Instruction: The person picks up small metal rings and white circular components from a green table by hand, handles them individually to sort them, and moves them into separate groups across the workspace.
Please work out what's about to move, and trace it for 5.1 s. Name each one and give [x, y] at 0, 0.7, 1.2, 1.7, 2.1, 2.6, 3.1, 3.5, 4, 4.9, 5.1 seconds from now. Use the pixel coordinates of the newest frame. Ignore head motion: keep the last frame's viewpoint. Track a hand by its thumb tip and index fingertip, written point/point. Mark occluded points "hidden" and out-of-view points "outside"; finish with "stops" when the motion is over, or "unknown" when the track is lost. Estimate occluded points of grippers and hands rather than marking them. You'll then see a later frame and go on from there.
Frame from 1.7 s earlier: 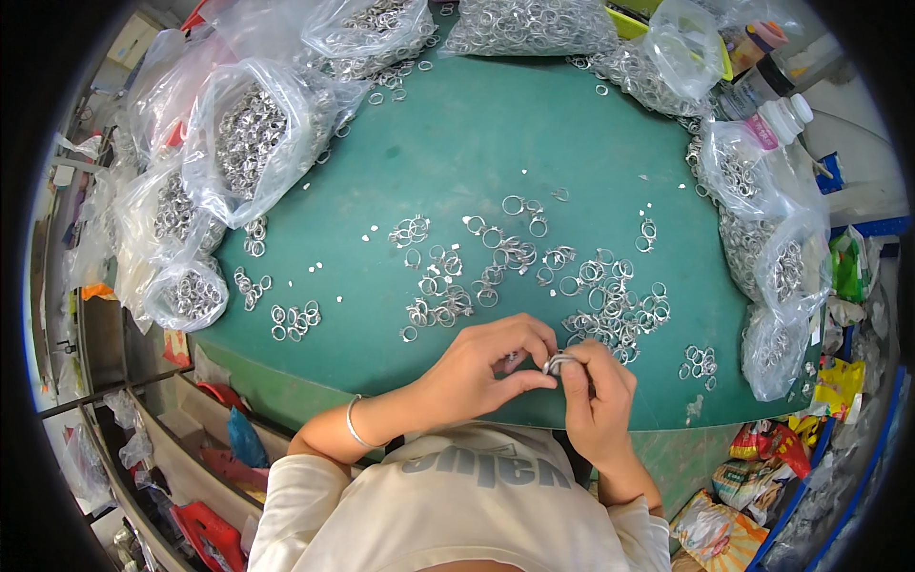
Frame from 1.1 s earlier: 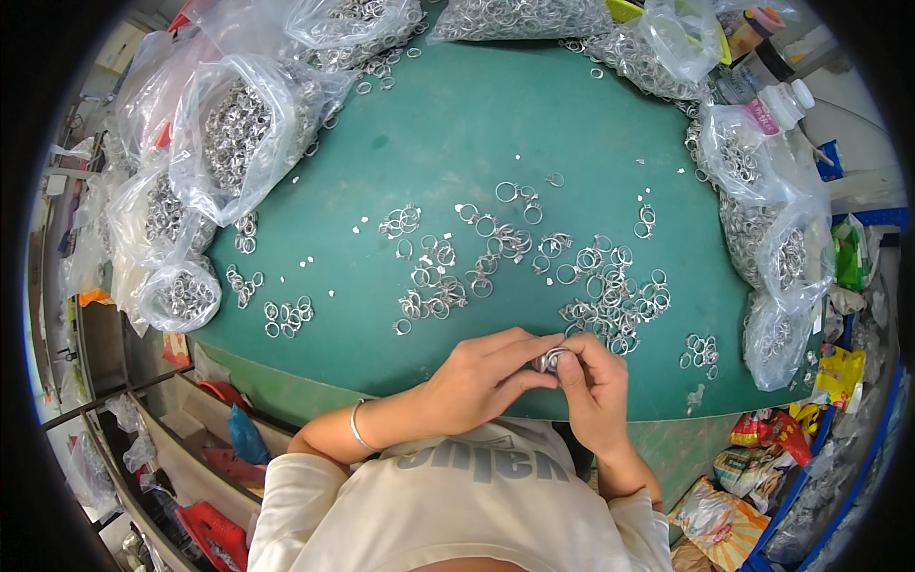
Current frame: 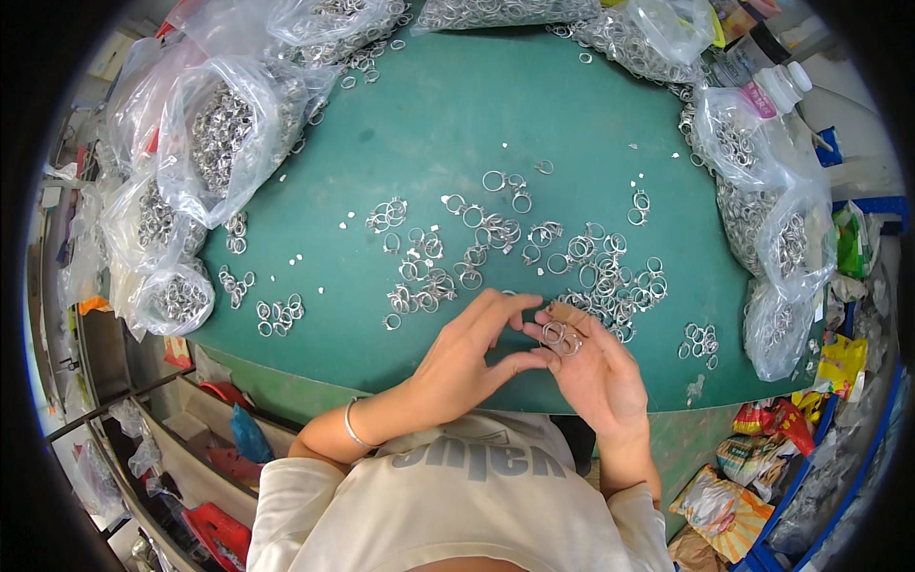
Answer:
small bunch of silver rings: [560, 337] [544, 344] [517, 340] [479, 350] [371, 336] [270, 315] hidden hidden hidden hidden hidden
left hand: [535, 362]/[538, 300] [525, 351]/[522, 337] [243, 242]/[235, 235] [488, 374]/[482, 337] [388, 335]/[378, 312] [290, 316]/[277, 305] [431, 312]/[427, 282] [407, 285]/[401, 250] [451, 272]/[453, 243] [566, 361]/[601, 306] [556, 326]/[574, 297]
right hand: [594, 317]/[552, 304] [554, 340]/[543, 307] [520, 341]/[508, 315] [532, 314]/[473, 290] [501, 356]/[465, 315] [523, 374]/[510, 332] [515, 295]/[502, 279] [461, 260]/[457, 236] [526, 283]/[511, 256] [688, 339]/[700, 316] [631, 329]/[671, 278]

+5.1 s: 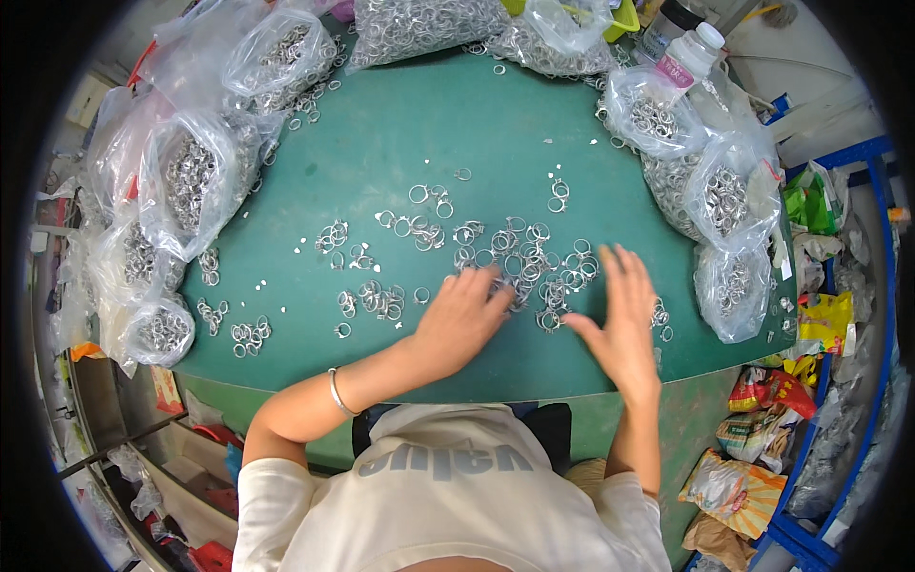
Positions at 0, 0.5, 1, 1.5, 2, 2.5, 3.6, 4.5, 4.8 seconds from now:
pile of silver rings: [526, 265] [462, 269] [450, 254] [408, 263] [401, 256] [387, 254] [366, 247] [371, 253] [399, 248]
cluster of silver rings: hidden [515, 272] [506, 244] [506, 244] [553, 257] [480, 249] [528, 234] [538, 227] [538, 227]
left hand: [499, 322]/[510, 291] [420, 260]/[421, 244] [483, 316]/[485, 277] [403, 249]/[396, 230] [417, 257]/[416, 235] [414, 278]/[413, 239] [422, 116]/[425, 82] [335, 249]/[351, 208] [384, 311]/[405, 272]
right hand: [573, 314]/[603, 257] [521, 259]/[509, 249] [574, 272]/[580, 215] [568, 317]/[575, 291] [562, 244]/[556, 229] [497, 282]/[491, 248] [525, 290]/[524, 267] [436, 294]/[415, 223] [450, 271]/[436, 250]

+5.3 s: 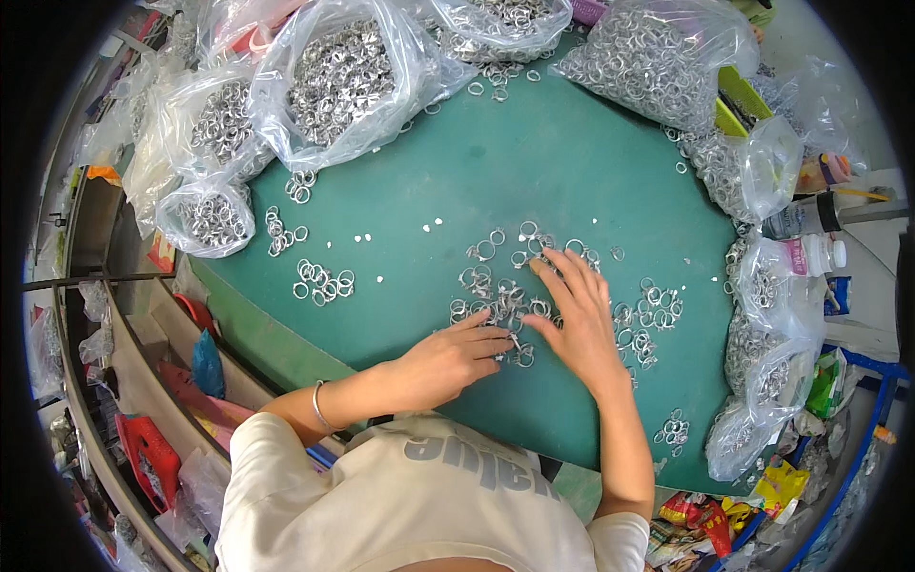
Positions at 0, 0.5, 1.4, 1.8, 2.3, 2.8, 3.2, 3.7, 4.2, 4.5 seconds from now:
pile of silver rings: [508, 297] [484, 294] [490, 289] [491, 291] [492, 289] stops
cluster of silver rings: [643, 326] [643, 326] [623, 326] [606, 336] [603, 348] [616, 357] stops
left hand: [461, 371]/[493, 365] [458, 320]/[476, 289] [467, 290]/[481, 268] [467, 276]/[476, 275] [450, 277]/[476, 257] [428, 293]/[430, 267] [456, 319]/[460, 298] [452, 324]/[457, 305] [447, 334]/[454, 317] [459, 348]/[465, 331]
right hand: [553, 297]/[554, 274] [559, 315]/[560, 280] [567, 356]/[571, 333] [607, 326]/[624, 307] [604, 347]/[620, 324] [544, 367]/[549, 342] [506, 343]/[511, 333] [504, 325]/[511, 325] [508, 324]/[518, 326] [509, 326]/[522, 320]

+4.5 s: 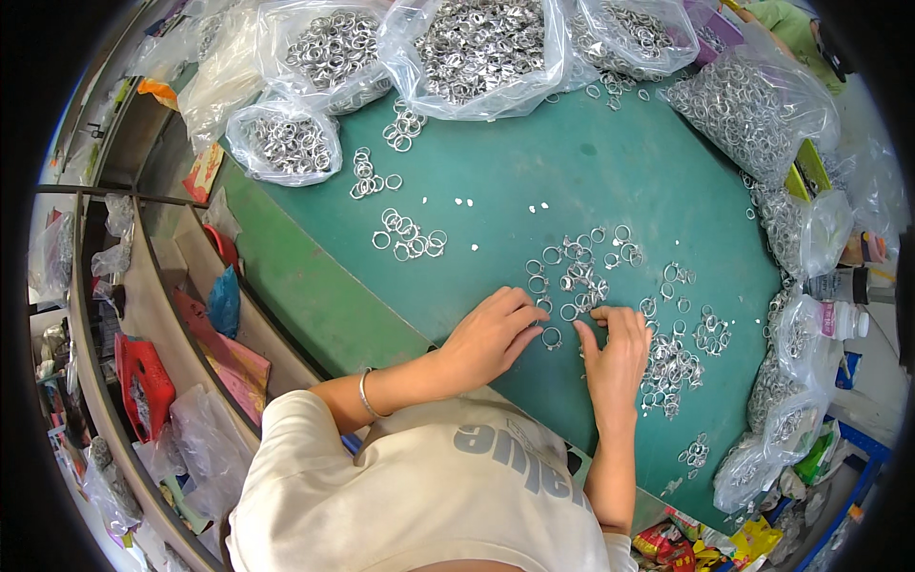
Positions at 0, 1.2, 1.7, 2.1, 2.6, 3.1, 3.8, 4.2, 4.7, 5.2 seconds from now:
silver ring: hidden hidden hidden hidden hidden hidden [671, 338] [657, 353] [651, 348] [657, 328]
pile of silver rings: [582, 275] [581, 283] [590, 294] [590, 294] [612, 309] [626, 304] [616, 299] [617, 287] stops
left hand: [534, 333]/[546, 318] [383, 209]/[388, 198] [396, 219]/[401, 206] [529, 335]/[552, 276] [575, 318]/[603, 293] [596, 341]/[635, 312] [588, 289]/[619, 263] [617, 335]/[659, 312] [645, 339]/[649, 335] [646, 329]/[650, 328]
right hand: [581, 323]/[596, 320] [587, 309]/[588, 279] [603, 352]/[612, 324] [631, 383]/[684, 361] [609, 355]/[620, 333] [603, 379]/[634, 348] [674, 339]/[677, 335] [664, 352]/[670, 337] [644, 357]/[660, 342] [654, 344]/[661, 328]

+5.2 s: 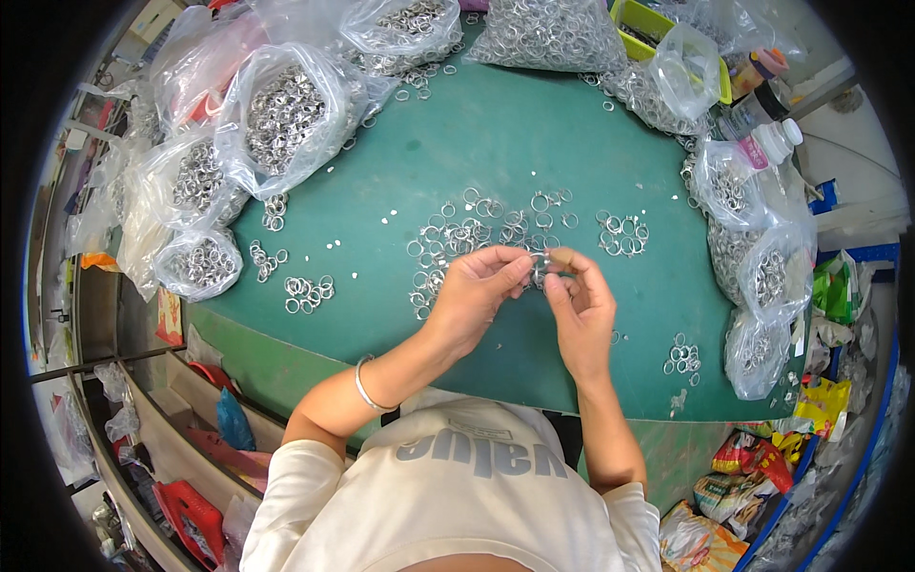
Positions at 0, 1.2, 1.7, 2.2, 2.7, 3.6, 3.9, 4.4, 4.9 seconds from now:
silver ring: [540, 259] [510, 275] [540, 297] [557, 326] [771, 319] hidden hidden hidden hidden
pile of silver rings: [457, 240] [457, 240] [457, 240] [457, 240] [457, 240] [477, 240] [501, 244] [507, 259] [507, 255]
left hand: [526, 265]/[534, 263] [499, 271]/[505, 272] [525, 302]/[531, 298] [547, 334]/[551, 323] [482, 314]/[491, 308] [470, 300]/[456, 245] [489, 308]/[490, 231] [475, 315]/[496, 285] [517, 279]/[528, 264]
right hand: [546, 275]/[547, 257] [569, 290]/[569, 272] [546, 315]/[551, 299] [563, 334]/[566, 320] [759, 321]/[778, 322] [663, 236]/[677, 210] [588, 264]/[611, 215] [555, 285]/[554, 256] [574, 286]/[576, 275]

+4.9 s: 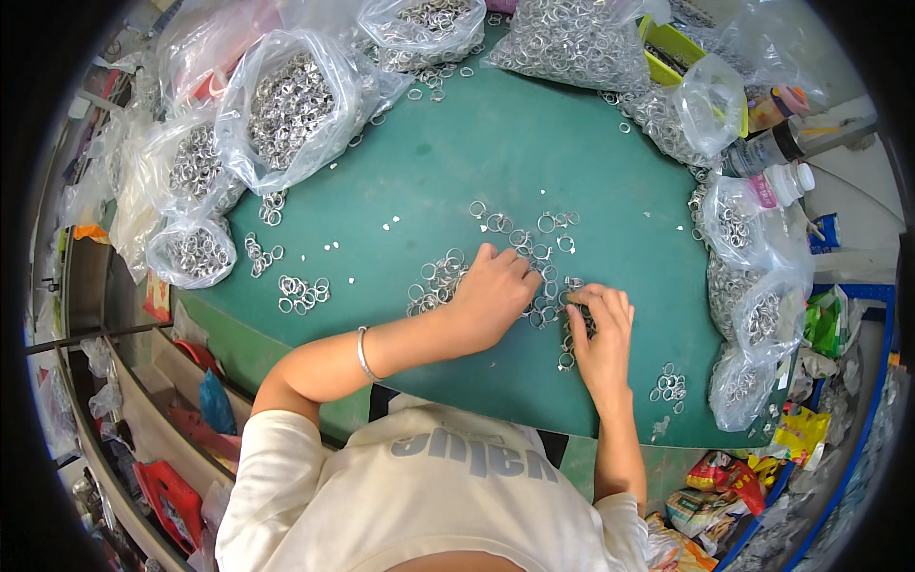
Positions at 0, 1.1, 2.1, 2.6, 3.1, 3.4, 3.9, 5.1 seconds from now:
pile of silver rings: [508, 272] [463, 277] [509, 278] [476, 284] [455, 260] [459, 273] [457, 279] [476, 256]
small cluster of silver rings: [575, 329] [572, 342] [561, 309] [547, 304] [557, 302] [584, 309] [584, 304] [568, 303]
left hand: [515, 295]/[527, 281] [542, 294]/[548, 284] [469, 337]/[480, 267] [477, 300]/[489, 284] [461, 234]/[469, 220] [460, 240]/[475, 222] [446, 310]/[470, 261] [425, 298]/[439, 245]
right hand: [572, 308]/[575, 298] [572, 326]/[572, 319] [532, 347]/[574, 269] [535, 316]/[543, 300] [544, 318]/[550, 300] [513, 311]/[508, 298] [532, 314]/[519, 291] [584, 303]/[577, 288]

